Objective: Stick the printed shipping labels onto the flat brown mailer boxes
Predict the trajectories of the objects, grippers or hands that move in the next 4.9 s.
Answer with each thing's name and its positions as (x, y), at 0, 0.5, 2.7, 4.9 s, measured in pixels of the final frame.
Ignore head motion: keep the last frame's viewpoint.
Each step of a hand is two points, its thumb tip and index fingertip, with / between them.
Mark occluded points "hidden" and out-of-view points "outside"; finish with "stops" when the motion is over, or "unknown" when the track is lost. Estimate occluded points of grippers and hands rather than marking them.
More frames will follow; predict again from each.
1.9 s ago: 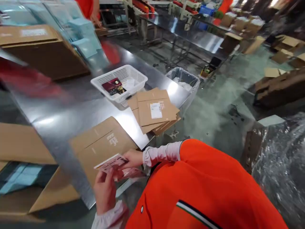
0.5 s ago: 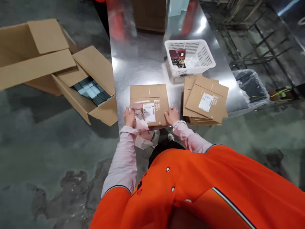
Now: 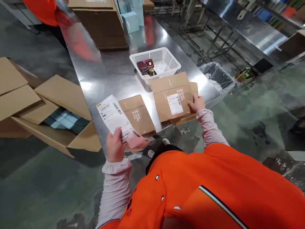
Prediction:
strip of printed shipping labels: (119, 123) (134, 142) (130, 128) (114, 128)
flat brown mailer box: (136, 116) (136, 116) (177, 99) hidden
flat brown mailer box: hidden hidden (132, 115) (167, 89)
left hand: (120, 127)/(121, 125) (127, 138)/(128, 140) (129, 129)/(129, 126) (104, 126)/(110, 123)
right hand: (184, 100)/(189, 94) (130, 140)/(130, 137) (176, 106)/(180, 99) (186, 95)/(189, 90)

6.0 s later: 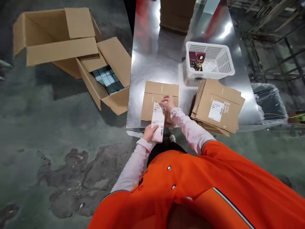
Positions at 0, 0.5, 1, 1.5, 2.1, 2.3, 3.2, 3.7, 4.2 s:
strip of printed shipping labels: (158, 123) (145, 125) (150, 100) (176, 114) (156, 127) (156, 124) (154, 116) (152, 109) (161, 125)
flat brown mailer box: (161, 101) (161, 101) (165, 98) (222, 105) (222, 105) (222, 105) (222, 105) hidden hidden
flat brown mailer box: hidden hidden hidden (160, 101) (160, 101) (160, 101) (159, 102) (230, 103) (227, 106)
left hand: (159, 126)/(158, 125) (146, 127)/(146, 128) (150, 98)/(151, 98) (173, 119)/(170, 117) (157, 120)/(155, 122) (159, 127)/(157, 125) unknown
right hand: (159, 104)/(160, 104) (154, 130)/(150, 122) (183, 111)/(186, 106) (188, 119)/(189, 112) (155, 118)/(156, 119) (157, 109)/(158, 109) (169, 112)/(172, 108) (228, 110)/(243, 102) (158, 121)/(158, 119)

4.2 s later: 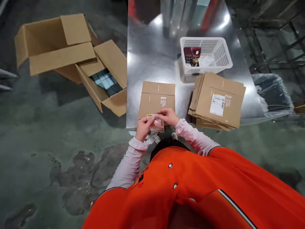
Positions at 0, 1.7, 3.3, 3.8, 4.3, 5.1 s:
strip of printed shipping labels: (156, 123) (149, 99) (152, 136) (141, 117) (145, 120) (153, 124)
flat brown mailer box: (158, 101) (216, 95) (215, 99) (215, 99) hidden hidden
flat brown mailer box: hidden (158, 102) (158, 102) (156, 103) (205, 87) (225, 100)
left hand: (154, 117)/(153, 119) (152, 106)/(150, 104) (153, 137)/(154, 135) (139, 109)/(139, 110) unknown
right hand: (153, 119)/(154, 118) (225, 96)/(237, 88) (152, 100)/(156, 91) (165, 114)/(166, 111) (232, 101)/(234, 96) (151, 114)/(153, 115)

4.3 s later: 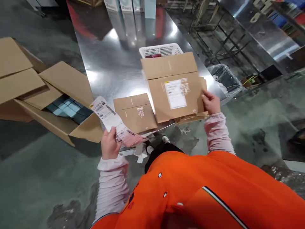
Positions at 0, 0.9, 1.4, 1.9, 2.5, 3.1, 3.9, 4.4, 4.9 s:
strip of printed shipping labels: (127, 137) (137, 139) (141, 153) (123, 130) (122, 121) (136, 140) (143, 150) (133, 136) (119, 115)
flat brown mailer box: (174, 88) (193, 95) (193, 95) (193, 95) hidden hidden hidden hidden hidden
flat brown mailer box: (135, 114) (135, 114) (135, 114) (134, 115) (190, 88) (193, 92) (193, 92) (193, 92) hidden
flat brown mailer box: hidden hidden hidden hidden (138, 114) (138, 114) (138, 114) (135, 115) (182, 82)
right hand: (197, 95)/(198, 90) (131, 130)/(133, 130) (127, 118)/(127, 108) (149, 120)/(151, 116) (205, 93)/(213, 85) (132, 133)/(134, 132) (129, 121)/(128, 110) (150, 122)/(152, 118) (206, 93)/(208, 87)

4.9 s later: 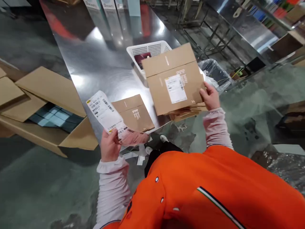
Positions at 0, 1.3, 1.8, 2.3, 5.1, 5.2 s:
strip of printed shipping labels: (112, 119) (145, 154) (118, 129) (110, 126) (110, 132) (117, 132)
flat brown mailer box: (174, 80) (187, 89) (187, 89) hidden hidden hidden
flat brown mailer box: (133, 114) (133, 114) (131, 117) (170, 81) hidden hidden
flat brown mailer box: hidden hidden hidden (130, 118) (190, 82) (189, 88)
left hand: (117, 127)/(114, 123) (141, 157)/(142, 156) (118, 129)/(120, 130) (112, 133)/(112, 128) (121, 144)/(118, 139) (130, 143)/(127, 140)
right hand: (198, 89)/(200, 83) (124, 121)/(123, 109) (148, 124)/(151, 119) (196, 92)/(197, 86) (204, 90)/(217, 79) (184, 106)/(192, 93)

